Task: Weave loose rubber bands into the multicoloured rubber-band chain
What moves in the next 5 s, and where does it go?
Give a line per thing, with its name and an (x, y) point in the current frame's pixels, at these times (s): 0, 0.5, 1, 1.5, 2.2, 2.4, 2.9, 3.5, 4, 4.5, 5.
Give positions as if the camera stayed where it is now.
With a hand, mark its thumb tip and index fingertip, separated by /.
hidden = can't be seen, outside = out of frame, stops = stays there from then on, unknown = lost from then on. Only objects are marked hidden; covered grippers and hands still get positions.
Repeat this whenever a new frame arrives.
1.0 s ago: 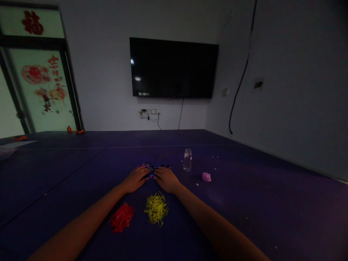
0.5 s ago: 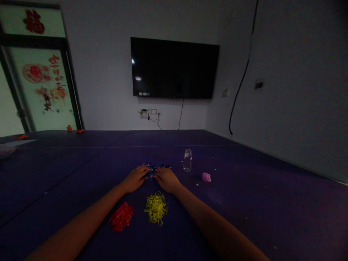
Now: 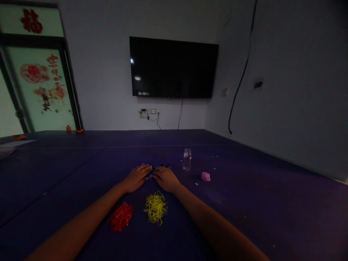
left hand: (148, 179)/(153, 170) (149, 179)/(153, 171) (148, 179)/(151, 175) (148, 178)/(152, 170) (149, 179)/(152, 173) (148, 179)/(151, 172) (149, 178)/(151, 173) (145, 174)/(149, 174) (145, 173)/(146, 174) unknown
right hand: (154, 177)/(152, 175) (153, 178)/(152, 174) (153, 178)/(153, 177) (153, 179)/(151, 174) (153, 178)/(150, 176) (153, 178)/(153, 178) (155, 176)/(154, 177) (156, 178)/(154, 181) (150, 179)/(157, 190) (150, 183)/(148, 179) (148, 183)/(148, 184)

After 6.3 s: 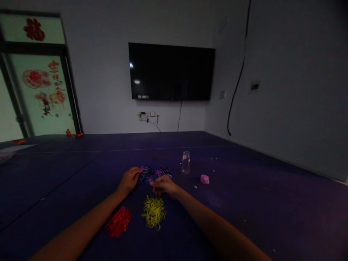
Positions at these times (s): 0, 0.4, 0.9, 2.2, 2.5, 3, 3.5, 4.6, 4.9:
left hand: (139, 173)/(143, 174) (144, 178)/(147, 175) (145, 178)/(150, 177) (147, 173)/(148, 168) (147, 171)/(146, 174) (146, 163)/(148, 161) (150, 163)/(152, 166) (149, 195)/(151, 185) (138, 177)/(140, 176)
right hand: (148, 183)/(152, 194) (158, 175)/(161, 181) (157, 178)/(155, 178) (157, 178)/(157, 180) (156, 179)/(157, 181) (156, 178)/(156, 181) (155, 178)/(156, 181) (156, 182)/(157, 184) (154, 192)/(156, 195)

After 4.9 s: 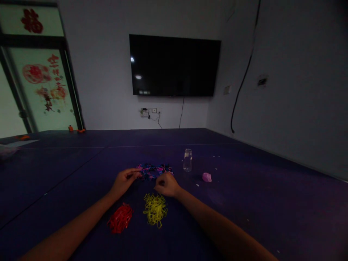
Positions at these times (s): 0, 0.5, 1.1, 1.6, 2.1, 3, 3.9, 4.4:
left hand: (139, 174)/(141, 173) (138, 177)/(141, 178) (140, 179)/(142, 180) (139, 178)/(142, 180) (139, 178)/(142, 180) (140, 178)/(142, 180) (144, 173)/(144, 176) (145, 175)/(144, 180)
right hand: (155, 189)/(157, 192) (155, 178)/(158, 185) (147, 180)/(144, 192) (146, 182)/(142, 194) (145, 186)/(144, 198) (157, 175)/(154, 184) (175, 168)/(174, 176) (171, 175)/(171, 179)

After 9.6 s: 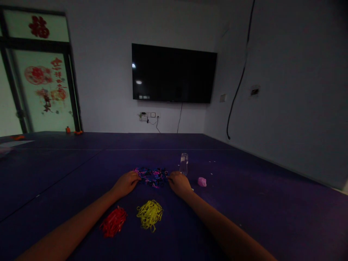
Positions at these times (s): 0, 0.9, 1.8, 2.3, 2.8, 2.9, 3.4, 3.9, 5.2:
right hand: (169, 180)/(167, 180) (169, 179)/(168, 181) (167, 186)/(166, 185) (168, 182)/(166, 183) (168, 183)/(166, 184) (168, 183)/(166, 184) (168, 180)/(166, 181) (177, 206)/(175, 210) (178, 185)/(175, 192)

